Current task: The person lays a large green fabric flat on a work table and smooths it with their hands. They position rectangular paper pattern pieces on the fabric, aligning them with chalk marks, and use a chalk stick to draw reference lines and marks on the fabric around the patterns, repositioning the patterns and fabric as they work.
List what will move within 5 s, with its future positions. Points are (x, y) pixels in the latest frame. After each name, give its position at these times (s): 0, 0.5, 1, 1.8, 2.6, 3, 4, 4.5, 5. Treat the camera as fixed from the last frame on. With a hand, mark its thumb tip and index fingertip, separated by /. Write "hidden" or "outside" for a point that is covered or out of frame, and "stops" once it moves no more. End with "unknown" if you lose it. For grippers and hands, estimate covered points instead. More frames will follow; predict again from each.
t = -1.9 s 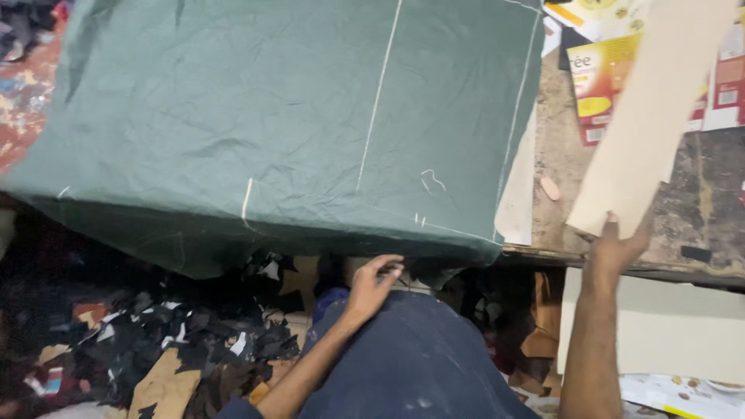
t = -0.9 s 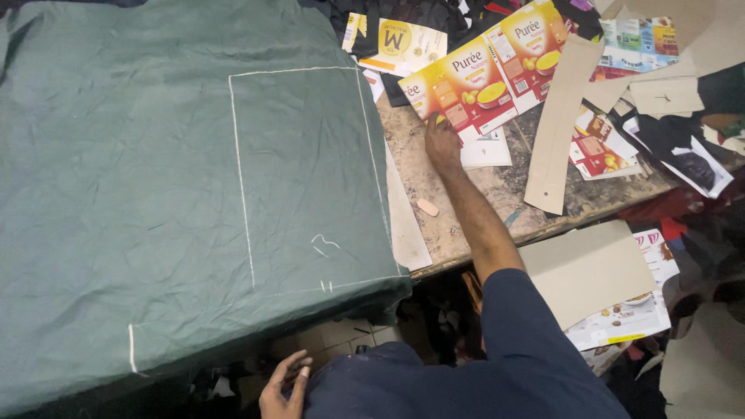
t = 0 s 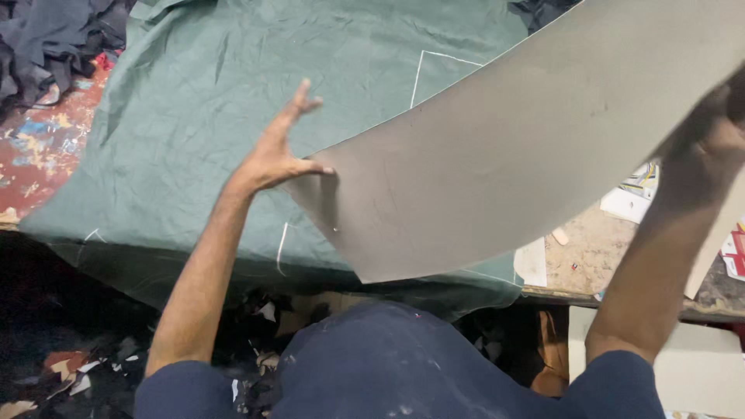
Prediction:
red and yellow Purée cardboard pattern: (524, 145) (341, 128) (353, 127) (346, 132) (329, 126) (324, 126) (337, 137) (333, 131) (328, 132)
left hand: (330, 179)/(301, 83) (309, 169)/(309, 162) (312, 169)/(311, 161) (284, 203)/(278, 180) (318, 231)/(315, 191) (306, 190)/(302, 178) (283, 211)/(274, 198) stops
right hand: (713, 95)/(699, 64) (436, 151)/(443, 133) (398, 236)/(397, 222) (389, 242)/(391, 229) (350, 212)/(375, 187) (368, 213)/(390, 185) (398, 252)/(397, 243) (383, 253)/(388, 240) (385, 253)/(389, 241)

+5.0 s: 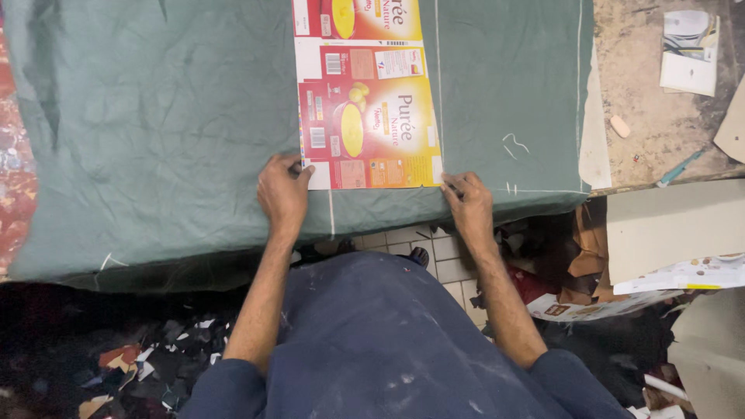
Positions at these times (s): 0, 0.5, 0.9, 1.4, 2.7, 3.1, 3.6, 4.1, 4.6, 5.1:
small pale pink chalk: (619, 126) (619, 126) (619, 126) (619, 126) (619, 126) (619, 126) (619, 126) (610, 126) (610, 132) (445, 178)
left hand: (311, 169)/(300, 157) (307, 165)/(297, 159) (307, 167)/(297, 160) (306, 168)/(296, 160) (365, 173)/(345, 148) (392, 166)/(383, 129) (402, 182)/(388, 121) (389, 192)/(391, 160) (354, 146)/(366, 129) (333, 167)/(295, 131)
right hand: (443, 189)/(445, 175) (443, 187)/(443, 174) (443, 187)/(444, 175) (442, 188)/(442, 178) (439, 183)/(441, 180) (441, 191)/(440, 180) (589, 148)/(610, 125) (611, 136)/(623, 119) (616, 139)/(615, 128) (445, 180)/(441, 172)

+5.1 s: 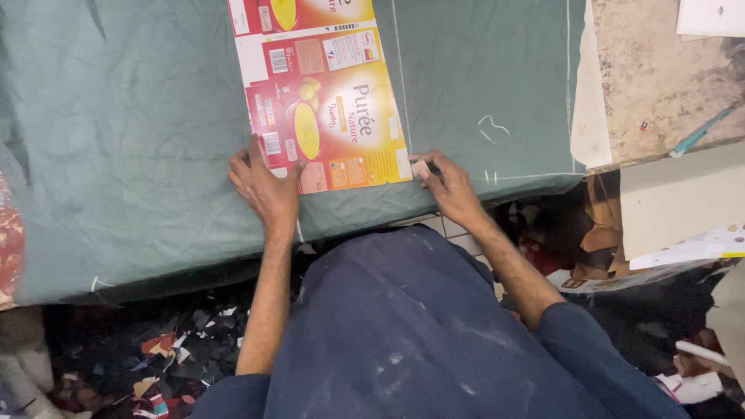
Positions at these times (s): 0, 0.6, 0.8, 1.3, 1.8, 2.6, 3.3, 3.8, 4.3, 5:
red and yellow Purée cardboard pattern: (314, 49) (313, 54) (313, 54) (313, 56) (312, 50) (311, 43) (306, 33) stops
small pale pink chalk: (420, 170) (418, 171) (407, 181) (367, 188) (282, 194) (427, 166) (413, 144) (404, 99) (394, 43) outside
left hand: (304, 168)/(256, 137) (305, 169)/(263, 144) (307, 165)/(292, 135) (305, 169)/(292, 135) (302, 165)/(291, 133) (361, 162)/(350, 126) (386, 166)/(366, 97) stops
right hand: (422, 171)/(418, 163) (422, 171)/(419, 165) (425, 180)/(411, 171) (389, 188)/(375, 181) (304, 202)/(290, 195) (426, 169)/(436, 148) (412, 154)/(419, 134) (407, 114)/(413, 94) (398, 64)/(406, 43) outside

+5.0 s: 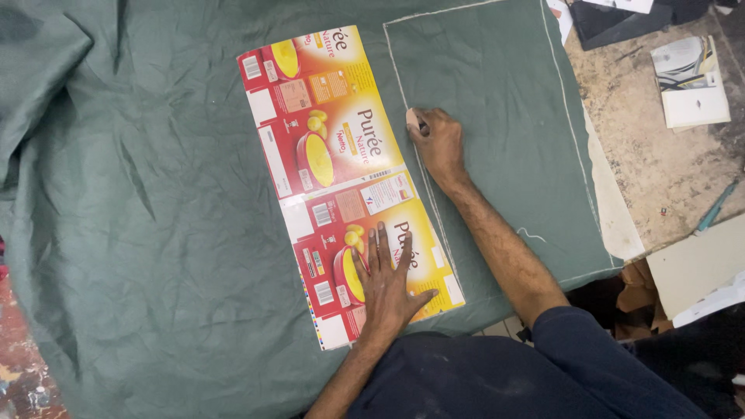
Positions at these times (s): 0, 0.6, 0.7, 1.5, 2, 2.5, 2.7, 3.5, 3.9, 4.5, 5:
small pale pink chalk: (412, 119) (391, 47) (386, 32) (384, 9) (326, 17) (230, 52) (216, 54) (314, 27) (388, 7) (442, 244) (446, 351)
left hand: (435, 295)/(407, 233) (434, 295)/(405, 233) (434, 295)/(405, 233) (343, 118)/(322, 62) (343, 127)/(332, 48) (346, 123)/(315, 72) (347, 125)/(311, 71) (342, 126)/(330, 52) (339, 126)/(332, 46) (342, 120)/(333, 54) (346, 214)/(341, 194)
right hand: (410, 127)/(414, 108) (388, 54)/(392, 33) (386, 41)/(389, 20) (383, 15)/(385, 3) (334, 23)/(326, 0) (237, 54)/(234, 46) (230, 56)/(223, 48) (323, 31)/(317, 22) (394, 7)/(392, 0) (432, 253)/(434, 221) (449, 360)/(446, 332)

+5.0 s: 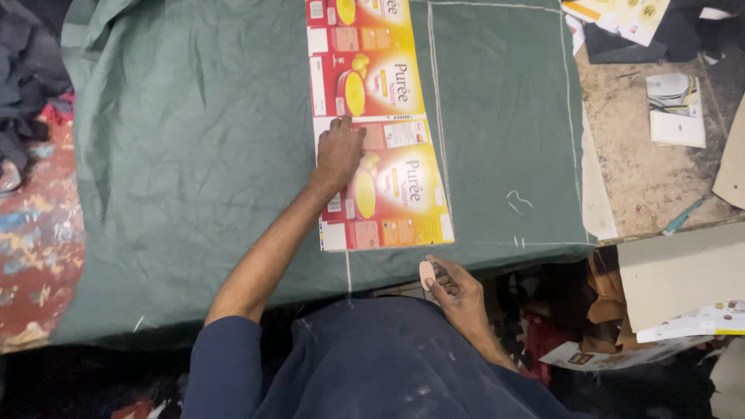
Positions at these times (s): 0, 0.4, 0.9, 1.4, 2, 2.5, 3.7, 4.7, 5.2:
long curved beige cardboard strip: (733, 157) (733, 157) (733, 157) (733, 157) (733, 157) (733, 157) (721, 111) (296, 144) (296, 144)
small pale pink chalk: (427, 274) (389, 293) (324, 236) (324, 237) (361, 246) (513, 254) hidden hidden hidden
left hand: (362, 152)/(362, 133) (340, 191)/(345, 141) (340, 185)/(345, 138) (368, 170)/(365, 138) (369, 190)/(365, 152) (364, 189)/(358, 154) (350, 172)/(366, 142) (316, 125)/(297, 69) (299, 112)/(295, 33)
right hand: (428, 282)/(430, 257) (392, 299)/(393, 274) (324, 243)/(329, 223) (324, 246)/(330, 228) (359, 251)/(366, 237) (533, 244)/(513, 247) (742, 122)/outside (321, 244)/(337, 209) (313, 244)/(328, 213)

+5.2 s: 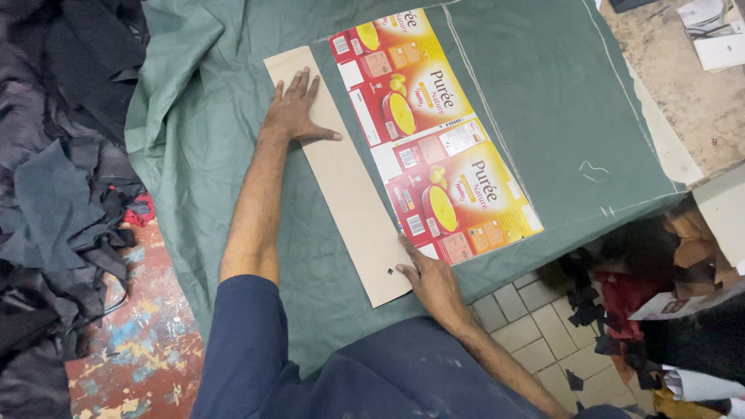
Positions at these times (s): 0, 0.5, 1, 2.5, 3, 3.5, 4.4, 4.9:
long curved beige cardboard strip: (346, 177) (344, 176) (343, 179) (345, 185) (343, 176) (346, 182) (345, 183) (340, 201)
small pale pink chalk: hidden hidden hidden (420, 267) (388, 207) (338, 98) (325, 73) (416, 278)
left hand: (340, 146)/(315, 73) (340, 148)/(311, 76) (333, 153)/(309, 76) (335, 153)/(312, 75) (338, 153)/(310, 75) (344, 150)/(309, 74) (344, 152)/(310, 75) (338, 162)/(308, 90)
right hand: (397, 268)/(402, 234) (417, 292)/(417, 269) (414, 300)/(418, 283) (415, 279)/(420, 253) (387, 215)/(389, 195) (334, 106)/(337, 89) (323, 82)/(324, 63) (415, 282)/(420, 270)

